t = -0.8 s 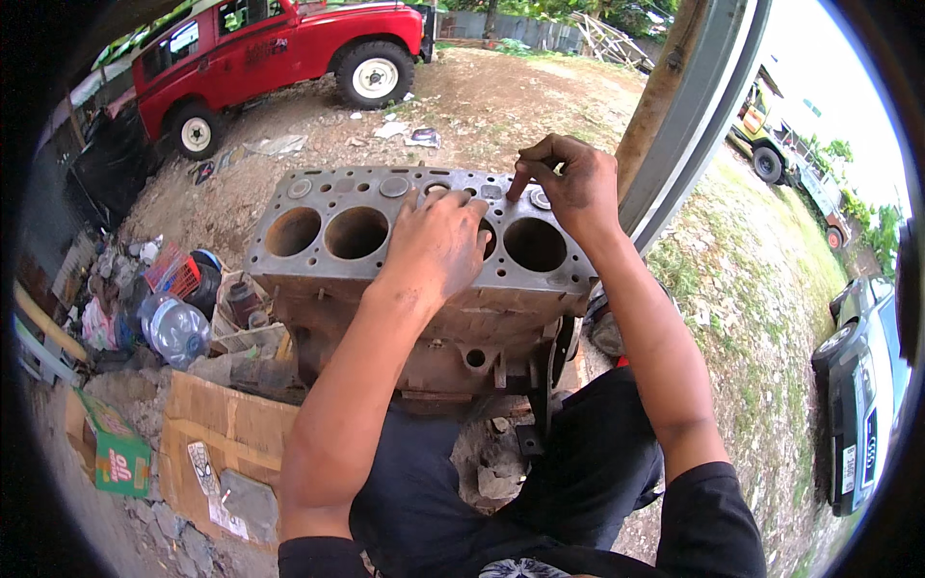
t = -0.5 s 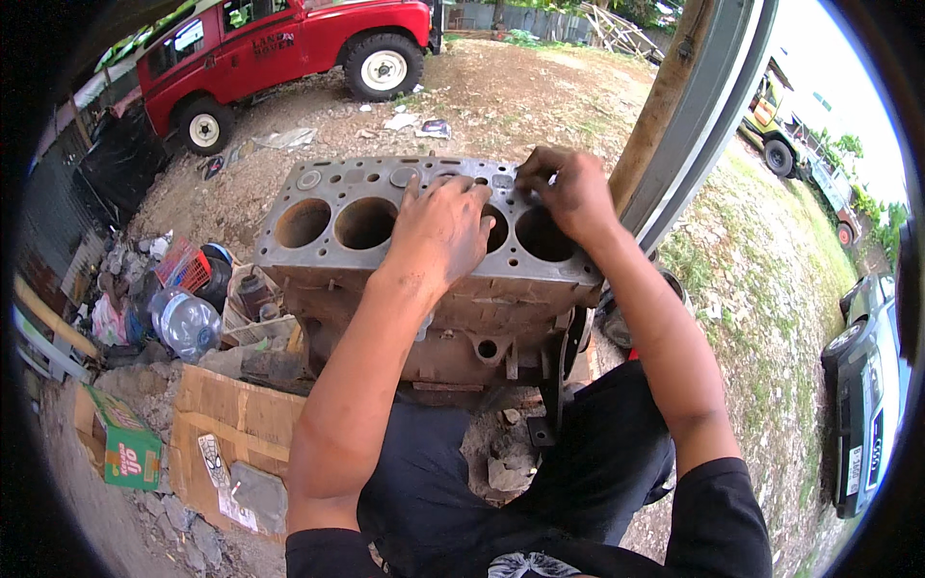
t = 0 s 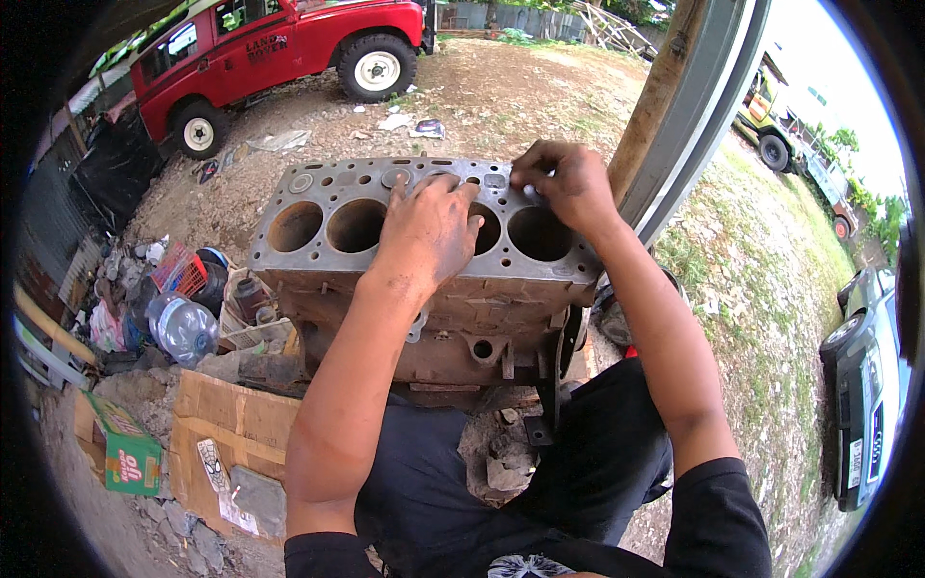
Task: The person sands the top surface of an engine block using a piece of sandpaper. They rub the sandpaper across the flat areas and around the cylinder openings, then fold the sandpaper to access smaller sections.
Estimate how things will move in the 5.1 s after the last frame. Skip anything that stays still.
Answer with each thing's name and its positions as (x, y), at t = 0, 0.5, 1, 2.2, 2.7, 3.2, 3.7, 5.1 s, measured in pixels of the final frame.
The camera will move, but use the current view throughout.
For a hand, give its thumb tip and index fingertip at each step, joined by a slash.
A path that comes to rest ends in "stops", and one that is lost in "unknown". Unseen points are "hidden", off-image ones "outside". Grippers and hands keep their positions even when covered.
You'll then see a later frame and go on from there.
left hand: (476, 219)/(469, 190) (474, 220)/(468, 190) (473, 221)/(465, 193) (475, 223)/(468, 191) (479, 225)/(472, 192) (479, 225)/(471, 193) (458, 212)/(455, 183) (458, 223)/(454, 145)
right hand: (525, 171)/(523, 168) (521, 174)/(522, 173) (520, 173)/(518, 169) (518, 169)/(518, 167) (523, 167)/(517, 154) (517, 169)/(517, 170) (518, 174)/(518, 172) (543, 155)/(543, 150)

